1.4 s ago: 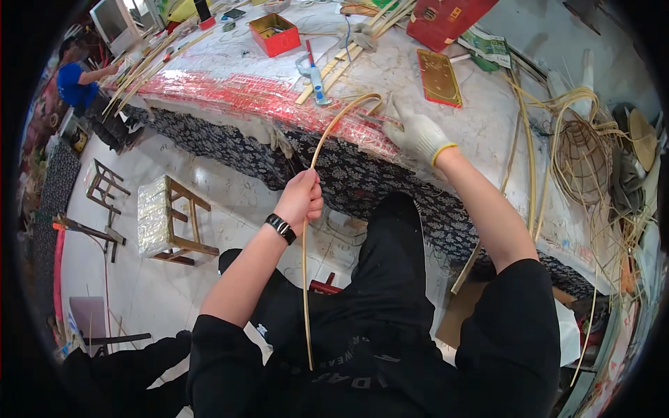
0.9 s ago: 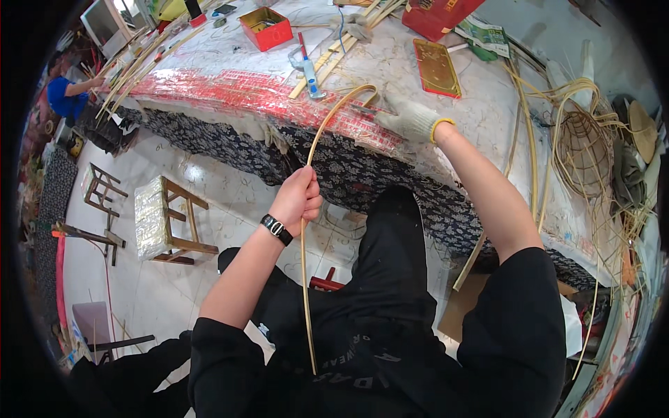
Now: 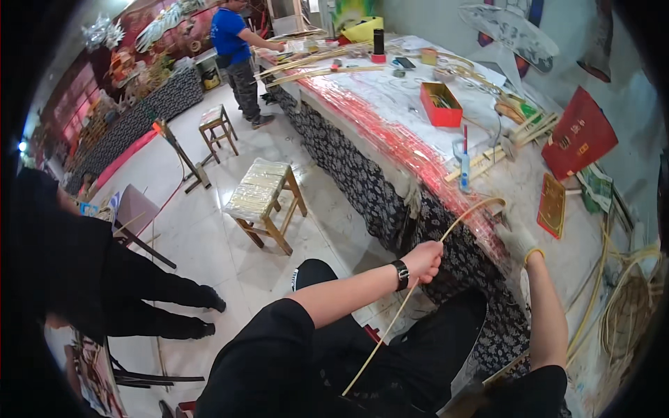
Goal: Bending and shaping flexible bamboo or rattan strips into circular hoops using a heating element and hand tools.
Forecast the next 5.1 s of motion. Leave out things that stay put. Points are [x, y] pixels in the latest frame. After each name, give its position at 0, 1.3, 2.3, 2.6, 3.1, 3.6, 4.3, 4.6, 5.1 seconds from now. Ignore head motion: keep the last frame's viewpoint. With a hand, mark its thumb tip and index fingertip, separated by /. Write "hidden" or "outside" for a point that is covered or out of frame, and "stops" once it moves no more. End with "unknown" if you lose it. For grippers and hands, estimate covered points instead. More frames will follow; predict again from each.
long bamboo strip with hooked end: [443, 237] [437, 231] [434, 231] [434, 230] [435, 228] [432, 223] stops
knife with yellow handle: [499, 223] [493, 221] [497, 216] [498, 216] [500, 209] [496, 213] [497, 217] stops
left hand: [443, 249]/[439, 254] [433, 238]/[431, 247] [430, 237]/[429, 245] [430, 234]/[428, 242] [430, 233]/[428, 242] [428, 227]/[426, 236] unknown

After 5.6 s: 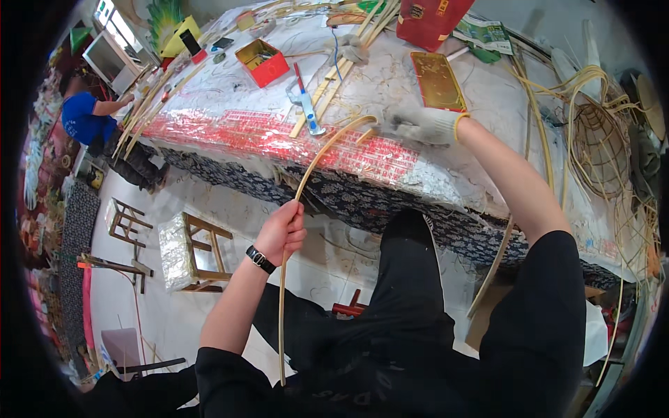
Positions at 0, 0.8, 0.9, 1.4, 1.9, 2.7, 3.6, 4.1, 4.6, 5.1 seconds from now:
long bamboo strip with hooked end: [299, 194] [253, 206] [231, 220] [181, 306] [176, 316] [168, 305] [193, 291] [235, 236] [281, 212] [270, 206]
knife with yellow handle: [393, 129] [394, 100] [356, 120] [219, 186] [215, 193] [225, 214] [287, 192] [345, 71] [385, 140] [365, 133]
left hand: [294, 201]/[297, 213] [249, 217]/[254, 230] [229, 231]/[235, 243] [192, 309]/[199, 313] [189, 322]/[197, 323] [181, 320]/[190, 322] [195, 302]/[199, 299] [235, 249]/[243, 262] [276, 217]/[277, 230] [296, 175]/[297, 182]
right hand: [401, 133]/[398, 130] [381, 96]/[373, 98] [361, 121]/[358, 113] [200, 179]/[208, 184] [194, 185]/[199, 189] [212, 216]/[213, 214] [262, 175]/[263, 181] [325, 40]/[323, 47] [389, 152]/[383, 137] [376, 146]/[376, 134]

